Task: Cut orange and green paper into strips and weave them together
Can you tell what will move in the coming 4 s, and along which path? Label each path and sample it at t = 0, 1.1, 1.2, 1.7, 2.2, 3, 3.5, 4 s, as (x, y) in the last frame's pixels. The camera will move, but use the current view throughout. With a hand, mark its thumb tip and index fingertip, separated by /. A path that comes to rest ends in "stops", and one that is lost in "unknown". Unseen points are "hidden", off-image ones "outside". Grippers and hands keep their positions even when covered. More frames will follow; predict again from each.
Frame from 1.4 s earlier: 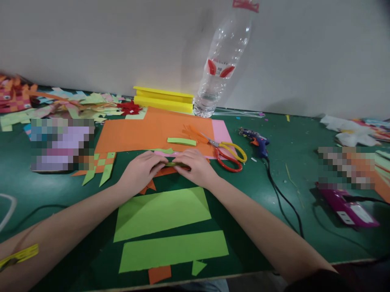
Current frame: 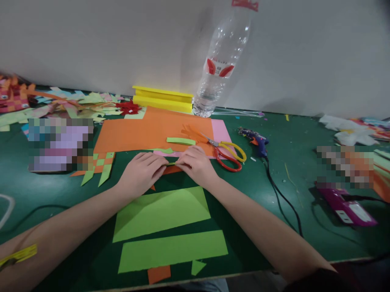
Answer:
right hand: (176, 163)/(178, 168) (177, 163)/(180, 167) (178, 162)/(181, 166) (175, 164)/(176, 158) (181, 156)/(176, 156) (185, 160)/(173, 156) (183, 165)/(175, 162) (182, 163)/(173, 157)

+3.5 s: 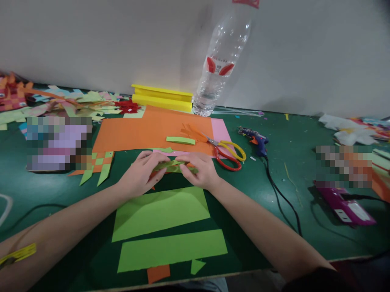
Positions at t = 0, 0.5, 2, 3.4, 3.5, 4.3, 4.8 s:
left hand: (164, 168)/(168, 164) (163, 168)/(168, 163) (163, 162)/(163, 161) (164, 163)/(163, 156) (164, 163)/(164, 156) (163, 161)/(161, 161) (165, 163)/(162, 157)
right hand: (182, 165)/(174, 162) (182, 162)/(173, 157) (174, 169)/(183, 171) (177, 163)/(175, 163) (177, 163)/(175, 164) (176, 163)/(181, 165) (175, 165)/(172, 162)

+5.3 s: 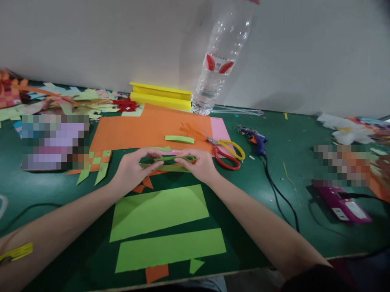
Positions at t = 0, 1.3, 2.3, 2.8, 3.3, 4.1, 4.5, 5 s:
green paper strip: (169, 158) (169, 158) (171, 152) (169, 149) (168, 149) (171, 146) (174, 148) (173, 149)
left hand: (162, 162)/(160, 156) (161, 161)/(163, 161) (159, 156)/(160, 155) (156, 153)/(156, 157) (153, 150)/(154, 151) (152, 156)/(158, 152) (158, 162)/(164, 161) (168, 172)/(168, 165)
right hand: (175, 161)/(176, 161) (174, 162)/(178, 163) (182, 150)/(183, 151) (184, 148)/(184, 148) (184, 148)/(183, 149) (185, 147)/(186, 149) (188, 147)/(186, 147) (189, 148)/(186, 148)

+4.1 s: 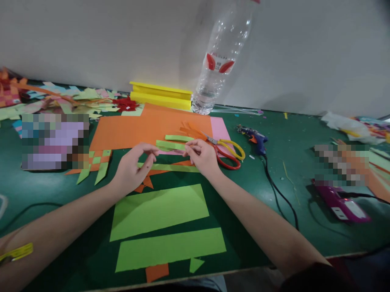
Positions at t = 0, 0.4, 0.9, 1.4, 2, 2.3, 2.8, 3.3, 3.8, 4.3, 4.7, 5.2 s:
green paper strip: (170, 167) (170, 167) (171, 167) (172, 168) (172, 169) (172, 166) (171, 168) (171, 164) (168, 172) (167, 176) (164, 172) (165, 153)
left hand: (152, 155)/(158, 152) (158, 161)/(164, 160) (168, 171)/(168, 165) (165, 167)/(165, 170) (167, 168)/(166, 169) (165, 166)/(167, 168) (161, 164)/(167, 166) (163, 162)/(166, 162) (162, 164)/(164, 165) (166, 171)/(163, 174) (167, 174)/(169, 171) (161, 159)/(159, 155)
right hand: (185, 147)/(186, 149) (188, 147)/(186, 147) (189, 148)/(186, 148) (188, 148)/(186, 148) (188, 148)/(185, 148) (188, 148)/(185, 148) (189, 146)/(187, 146) (176, 165)/(173, 160) (168, 178)/(168, 165) (168, 178)/(166, 165) (170, 173)/(169, 170) (182, 151)/(181, 152)

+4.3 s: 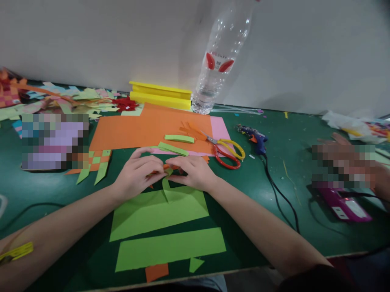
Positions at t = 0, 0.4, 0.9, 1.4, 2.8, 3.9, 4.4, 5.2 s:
green paper strip: (167, 176) (163, 172) (165, 153) (164, 151) (168, 153) (169, 156) (168, 155) (167, 151)
left hand: (166, 171)/(163, 174) (167, 174)/(169, 171) (160, 159)/(158, 155) (161, 157)/(158, 150) (160, 156)/(159, 154) (159, 158)/(163, 155) (159, 157)/(161, 155) (156, 152)/(156, 154)
right hand: (167, 178)/(166, 165) (169, 173)/(169, 170) (181, 151)/(181, 152) (180, 151)/(183, 151) (178, 154)/(186, 153) (174, 162)/(175, 157) (177, 156)/(177, 156) (181, 150)/(182, 152)

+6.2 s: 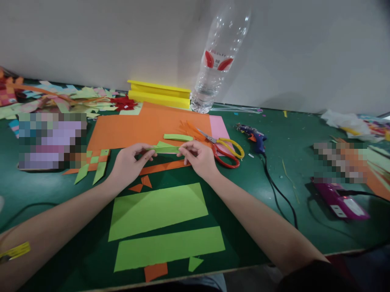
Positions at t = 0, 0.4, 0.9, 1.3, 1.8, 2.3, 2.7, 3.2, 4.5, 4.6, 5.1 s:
left hand: (155, 151)/(154, 155) (155, 151)/(154, 154) (154, 151)/(153, 154) (155, 152)/(154, 154) (155, 152)/(154, 154) (155, 151)/(154, 154) (156, 152)/(154, 155) (149, 152)/(153, 147) (167, 172)/(168, 163) (167, 172)/(167, 164) (165, 169)/(165, 165)
right hand: (180, 149)/(181, 151) (183, 146)/(183, 149) (182, 147)/(183, 150) (178, 151)/(180, 149) (181, 148)/(181, 149) (184, 146)/(183, 148) (184, 146)/(184, 148) (185, 146)/(185, 145) (188, 142)/(184, 144) stops

